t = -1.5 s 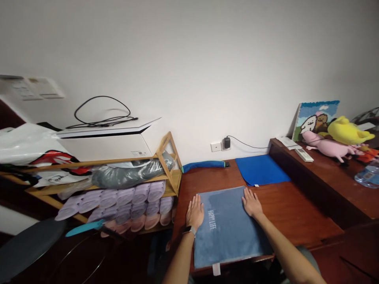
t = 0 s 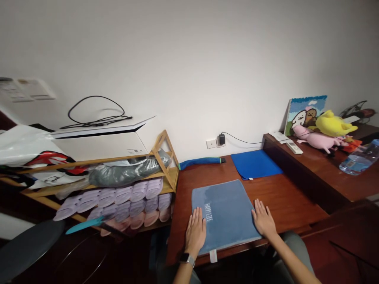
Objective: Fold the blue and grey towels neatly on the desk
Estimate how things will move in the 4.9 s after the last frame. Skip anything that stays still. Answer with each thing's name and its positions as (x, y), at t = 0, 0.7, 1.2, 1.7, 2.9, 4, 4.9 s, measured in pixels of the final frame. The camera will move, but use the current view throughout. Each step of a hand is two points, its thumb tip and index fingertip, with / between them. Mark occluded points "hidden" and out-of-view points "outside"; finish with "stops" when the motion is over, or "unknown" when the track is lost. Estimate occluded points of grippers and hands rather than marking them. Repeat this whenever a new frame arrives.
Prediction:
grey-blue towel with white lettering: (224, 214) (224, 214) (224, 214) (225, 214) (264, 183) (255, 161) (253, 166)
left hand: (203, 220)/(201, 208) (205, 228)/(204, 215) (199, 263)/(204, 248) (188, 259)/(200, 246) (236, 155)/(232, 155) (243, 178)/(246, 179) (193, 197)/(196, 193)
right hand: (252, 210)/(254, 200) (252, 221)/(252, 209) (262, 251)/(249, 238) (269, 238)/(258, 230) (290, 148)/(290, 151) (283, 173)/(279, 171) (215, 158)/(213, 158)

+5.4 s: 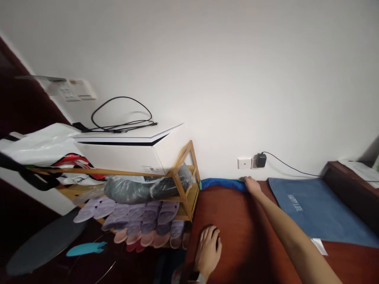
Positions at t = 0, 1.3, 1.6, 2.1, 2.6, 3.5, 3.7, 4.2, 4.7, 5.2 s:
blue towel with green trim: (223, 183) outside hidden hidden outside hidden hidden outside outside outside
left hand: (216, 239)/(221, 231) outside/(152, 254) unknown
right hand: (247, 181)/(244, 181) outside unknown

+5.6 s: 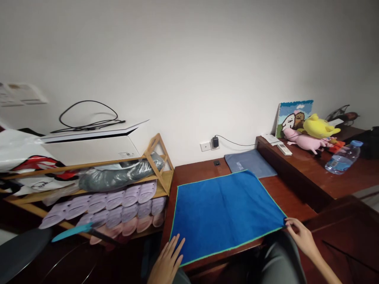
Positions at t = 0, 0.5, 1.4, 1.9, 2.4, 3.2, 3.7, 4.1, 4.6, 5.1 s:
blue towel with green trim: (222, 214) (219, 219) (218, 220) (218, 220) (218, 220) (218, 220) (218, 220) (219, 225) stops
left hand: (180, 256)/(185, 239) (176, 245)/(180, 232) (201, 224)/(200, 211) (198, 223)/(196, 211) (192, 234)/(191, 220) (200, 227)/(198, 214) (183, 221)/(176, 211) (184, 228)/(179, 217) (189, 214)/(185, 205) (197, 206)/(196, 197)
right hand: (286, 225)/(286, 226) (273, 224)/(272, 223) (218, 220)/(218, 208) (243, 209)/(246, 199) (243, 215)/(245, 204) (231, 214)/(233, 203) (254, 201)/(257, 193) (255, 210)/(258, 200) (236, 202)/(237, 193) (219, 200)/(220, 190)

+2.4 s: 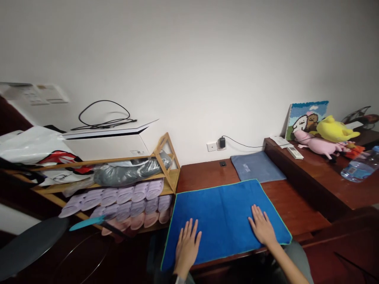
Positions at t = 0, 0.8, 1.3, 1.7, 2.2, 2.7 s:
left hand: (198, 233)/(196, 219) (205, 227)/(203, 213) (188, 219)/(182, 209) (189, 227)/(185, 215) (195, 213)/(191, 203) (203, 206)/(202, 197)
right hand: (249, 218)/(251, 206) (237, 216)/(239, 204) (261, 205)/(264, 196) (261, 214)/(264, 204) (242, 204)/(243, 195) (225, 201)/(226, 191)

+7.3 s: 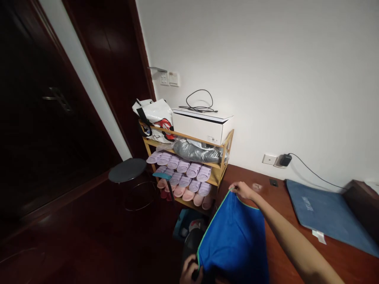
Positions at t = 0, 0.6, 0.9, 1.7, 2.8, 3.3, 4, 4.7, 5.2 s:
blue towel with green trim: (235, 241) (239, 258) (263, 261) outside (262, 234) stops
left hand: (202, 263)/(201, 271) (188, 258)/(188, 255) (202, 250)/(196, 241) (237, 232)/(218, 224) (237, 235)/(239, 221) (254, 239)/(257, 226) (245, 227)/(245, 215) (234, 214)/(232, 203) (240, 209)/(237, 198)
right hand: (231, 190)/(228, 190) (263, 200)/(260, 197) (326, 211)/(315, 206) outside (280, 256)/(283, 241) (271, 243)/(273, 230) (283, 243)/(286, 237) (289, 237)/(294, 230) (279, 225)/(281, 216)

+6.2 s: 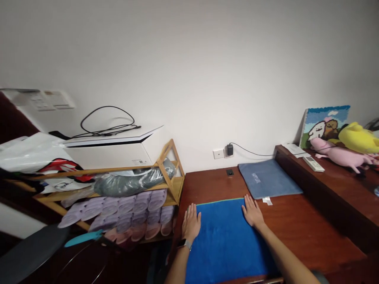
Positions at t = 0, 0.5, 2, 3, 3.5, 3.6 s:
left hand: (198, 213)/(195, 203) (225, 215)/(224, 204) (204, 210)/(199, 200) (211, 209)/(205, 198) (207, 229)/(200, 215) (206, 231)/(199, 216)
right hand: (243, 205)/(246, 195) (222, 216)/(221, 205) (241, 204)/(245, 195) (235, 204)/(240, 195) (247, 219)/(250, 208) (247, 220)/(251, 208)

